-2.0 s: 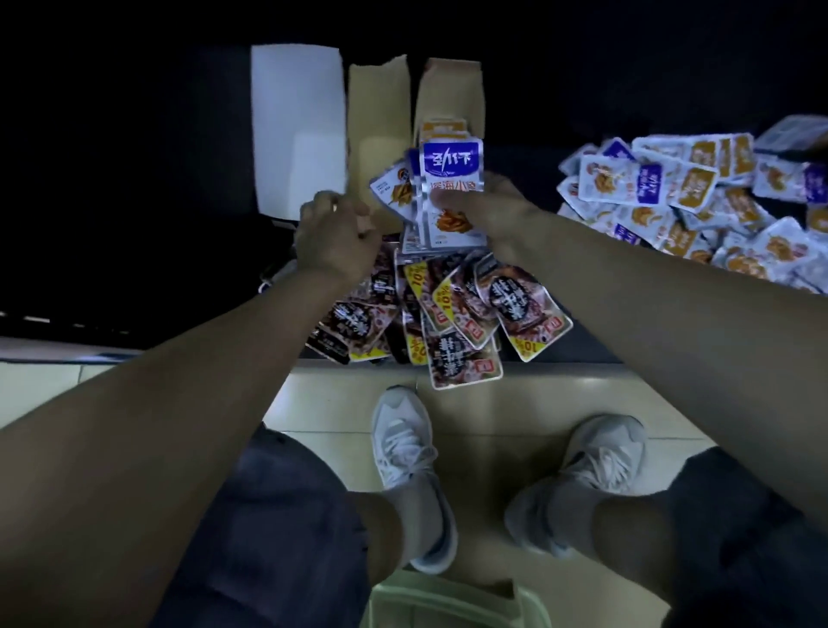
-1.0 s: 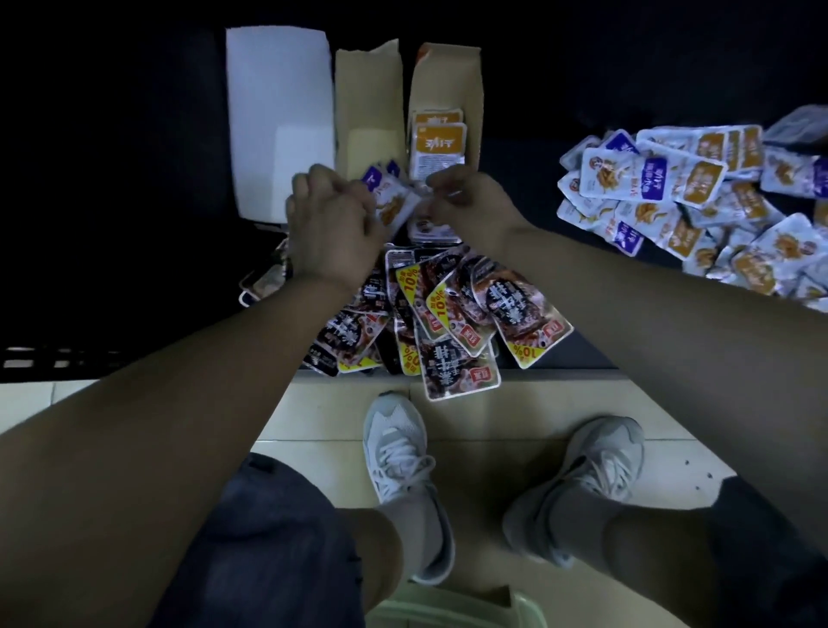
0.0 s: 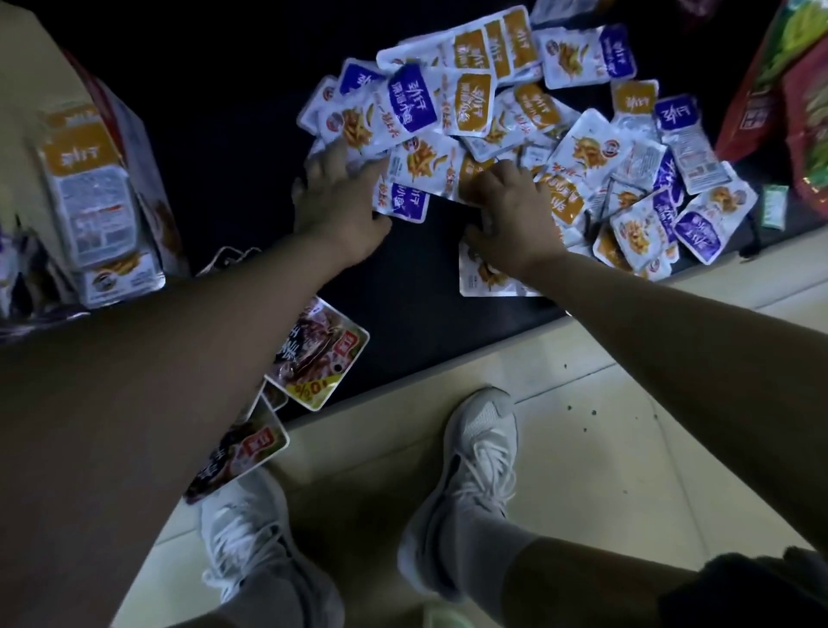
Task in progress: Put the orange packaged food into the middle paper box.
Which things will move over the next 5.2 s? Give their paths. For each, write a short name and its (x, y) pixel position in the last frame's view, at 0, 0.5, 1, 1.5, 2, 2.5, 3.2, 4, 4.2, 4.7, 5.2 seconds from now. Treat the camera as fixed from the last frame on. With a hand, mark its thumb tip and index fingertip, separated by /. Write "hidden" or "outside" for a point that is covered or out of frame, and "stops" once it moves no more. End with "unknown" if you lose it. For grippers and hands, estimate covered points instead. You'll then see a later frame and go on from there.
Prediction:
bunch of purple-and-white snack packets: (382, 113) (389, 156) (389, 200) (387, 198) (275, 198) outside hidden hidden hidden hidden hidden
bunch of purple-and-white snack packets: hidden (349, 125) (349, 125) (349, 125) (349, 125) (349, 125) (349, 125) (360, 129) (380, 178) (372, 204) (337, 146)
left hand: (385, 217)/(385, 155) (402, 201)/(357, 130) (384, 252)/(352, 197) (400, 252)/(376, 223) (217, 224)/(217, 228) outside outside (369, 193)/(366, 112) (375, 199)/(372, 146) (382, 226)/(343, 170) (342, 140)/(320, 143)
right hand: (471, 226)/(475, 189) (488, 218)/(490, 187) (444, 258)/(455, 191) (444, 213)/(454, 178) (264, 222)/(255, 217) outside (108, 200)/(90, 196) (454, 208)/(448, 146) (460, 188)/(451, 149) (460, 182)/(453, 142) (426, 187)/(421, 141)

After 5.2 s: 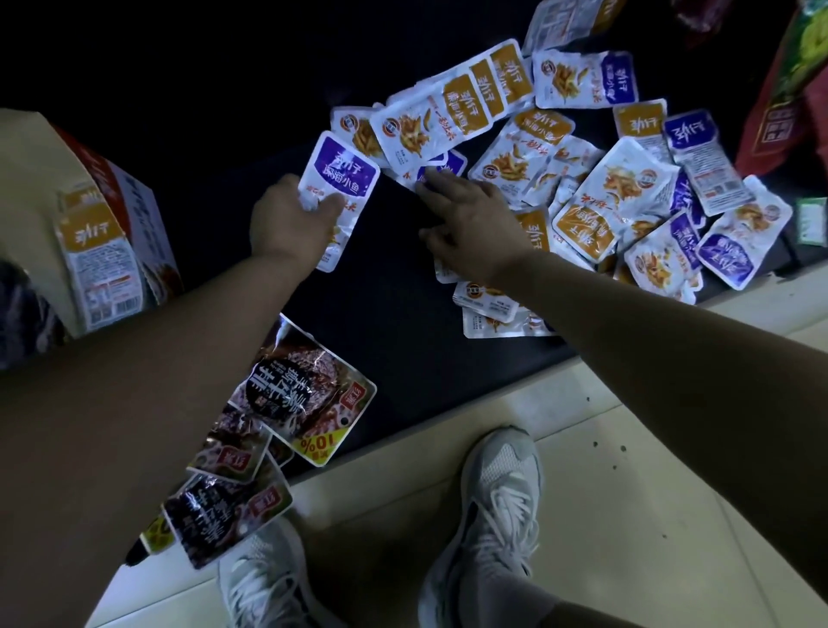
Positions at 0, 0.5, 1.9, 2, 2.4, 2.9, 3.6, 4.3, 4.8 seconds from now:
bunch of purple-and-white snack packets: (334, 197) (347, 218) (349, 248) (356, 239) (367, 220) (319, 248) outside outside outside
left hand: (338, 192)/(317, 194) (354, 216)/(335, 228) (360, 238)/(354, 243) (367, 230)/(350, 221) (373, 221)/(376, 210) (326, 249)/(333, 243) outside outside (362, 287)/(376, 270)
right hand: (424, 230)/(417, 183) (430, 262)/(439, 201) (492, 265)/(515, 217) (483, 261)/(487, 207) (457, 258)/(438, 197) (339, 245)/(374, 216) (1, 322)/(26, 283) (82, 312)/(81, 280) (477, 262)/(462, 257)

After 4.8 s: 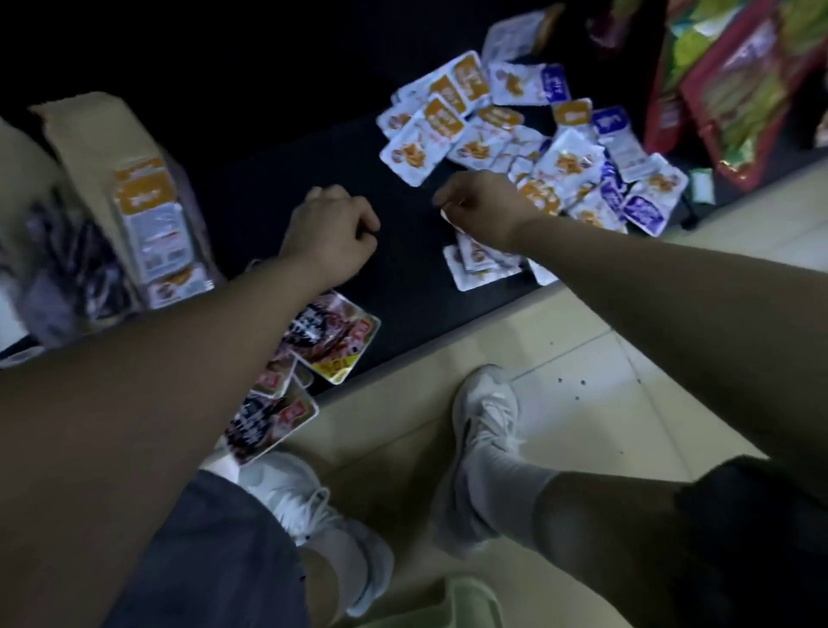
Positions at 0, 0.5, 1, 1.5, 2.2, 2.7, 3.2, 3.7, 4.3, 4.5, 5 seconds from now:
bunch of purple-and-white snack packets: (602, 207) (584, 205) (577, 204) (539, 193) (507, 161) (499, 174) (461, 178) (448, 174) (482, 161) (468, 145) (468, 154)
left hand: (366, 228)/(375, 218) (498, 267)/(520, 217) (538, 270)/(559, 240) (498, 204)/(500, 199) (501, 173)/(479, 152) (496, 168)/(481, 171) (454, 176)/(443, 179) (446, 171)/(441, 166) (484, 154)/(459, 143) (468, 144)/(441, 129) (465, 150)/(448, 137)
right hand: (451, 209)/(439, 209) (528, 238)/(569, 188) (551, 237)/(573, 195) (554, 221)/(561, 188) (579, 205)/(575, 179) (524, 210)/(549, 187) (494, 220)/(520, 156) (552, 163)/(548, 159) (502, 182)/(504, 178) (551, 181)/(559, 157) (522, 163)/(566, 151)

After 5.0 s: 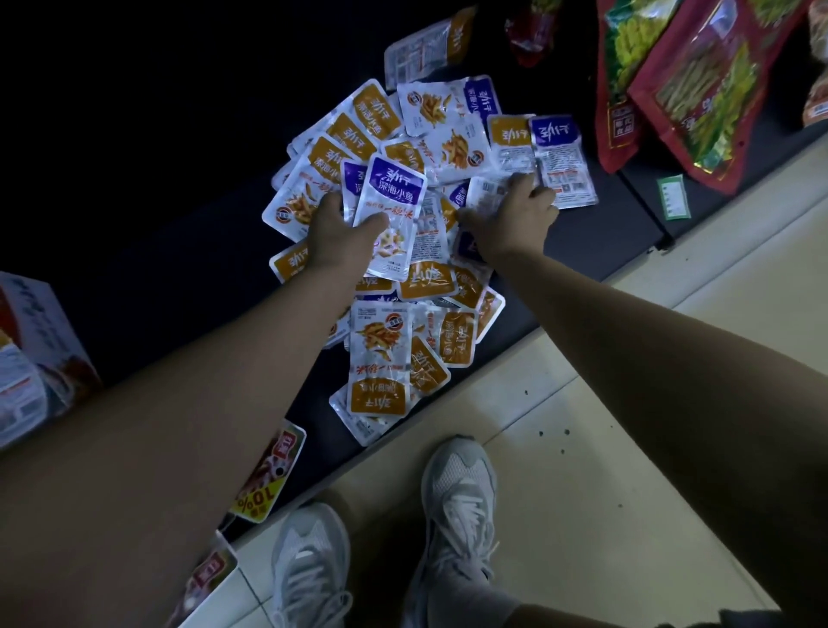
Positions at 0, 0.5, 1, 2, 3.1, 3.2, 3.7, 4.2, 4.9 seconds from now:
bunch of purple-and-white snack packets: (387, 216) (375, 223) (334, 258) (36, 452) outside outside outside outside outside
bunch of orange-and-white snack packets: (380, 357) (380, 357) (380, 357) (380, 357) (380, 357) (380, 357) (380, 357) (380, 357) (372, 334)
left hand: (384, 209)/(365, 192) (368, 217)/(353, 204) (310, 270)/(311, 266) outside outside outside outside (265, 428)/(274, 407) (366, 377)/(350, 383)
right hand: (460, 207)/(512, 183) (475, 203)/(486, 196) (458, 217)/(473, 214) outside outside outside outside (387, 361)/(395, 312) (419, 343)/(414, 301)

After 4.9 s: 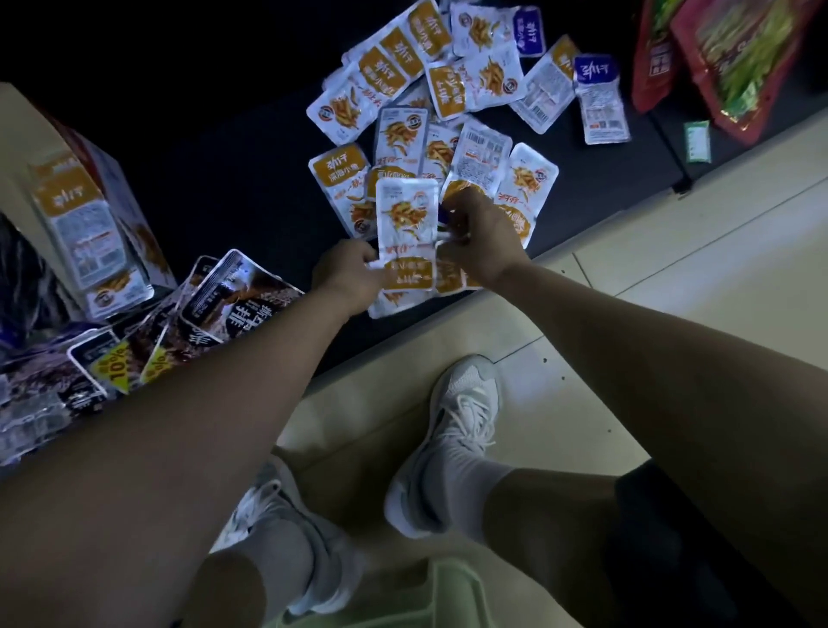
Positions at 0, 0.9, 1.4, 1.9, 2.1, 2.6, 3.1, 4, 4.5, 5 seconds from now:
bunch of orange-and-white snack packets: (408, 236) (412, 209) (430, 194) (471, 193) (482, 187) (497, 186) (438, 188) (121, 220) (81, 225) (85, 232)
orange-and-white snack packet: (344, 188) (344, 188) (343, 174) (350, 207) (341, 194) (410, 168) (385, 199) hidden hidden hidden
left hand: (399, 271)/(385, 275) (330, 256)/(324, 230) (363, 204)/(369, 206) (371, 226)/(336, 191) (348, 201)/(289, 180) (419, 175)/(406, 157) (391, 181)/(408, 188) (68, 292)/(39, 250) (68, 311)/(31, 244) (187, 232)/(209, 227)
right hand: (450, 245)/(449, 208) (412, 203)/(412, 212) (416, 204)/(452, 185) (453, 198)/(492, 186) (465, 189)/(501, 184) (484, 187)/(515, 179) (428, 190)/(455, 190) (17, 243)/(133, 187) (64, 242)/(100, 194) (289, 219)/(276, 216)

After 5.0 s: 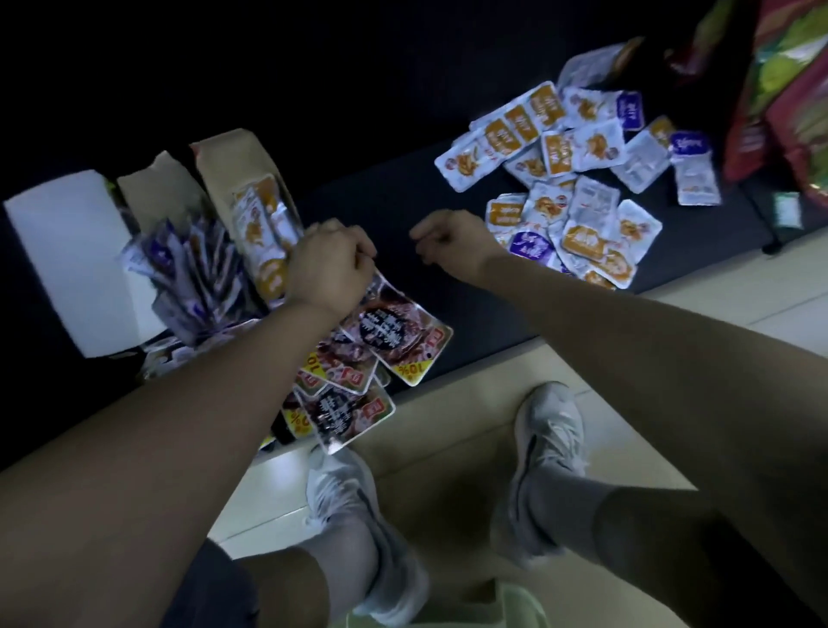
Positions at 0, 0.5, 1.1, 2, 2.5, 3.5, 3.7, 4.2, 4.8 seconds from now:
bunch of orange-and-white snack packets: (589, 218) (575, 221) (581, 236) (589, 228) (594, 227) (380, 231) (307, 216) (244, 212) (243, 204)
purple-and-white snack packet: (540, 224) (540, 224) (540, 224) (521, 230) (524, 232) (534, 238) stops
left hand: (358, 248)/(369, 246) (515, 266)/(515, 236) (514, 252)/(501, 210) (498, 276)/(463, 234) (489, 251)/(467, 238) (354, 254)/(348, 275) (237, 270)/(233, 247) (253, 291)/(235, 234) (254, 282)/(246, 235)
right hand: (428, 245)/(416, 242) (579, 264)/(593, 234) (583, 248)/(619, 200) (581, 247)/(594, 230) (586, 226)/(594, 226) (368, 250)/(380, 227) (294, 234)/(319, 196) (265, 218)/(271, 186) (245, 223)/(256, 189)

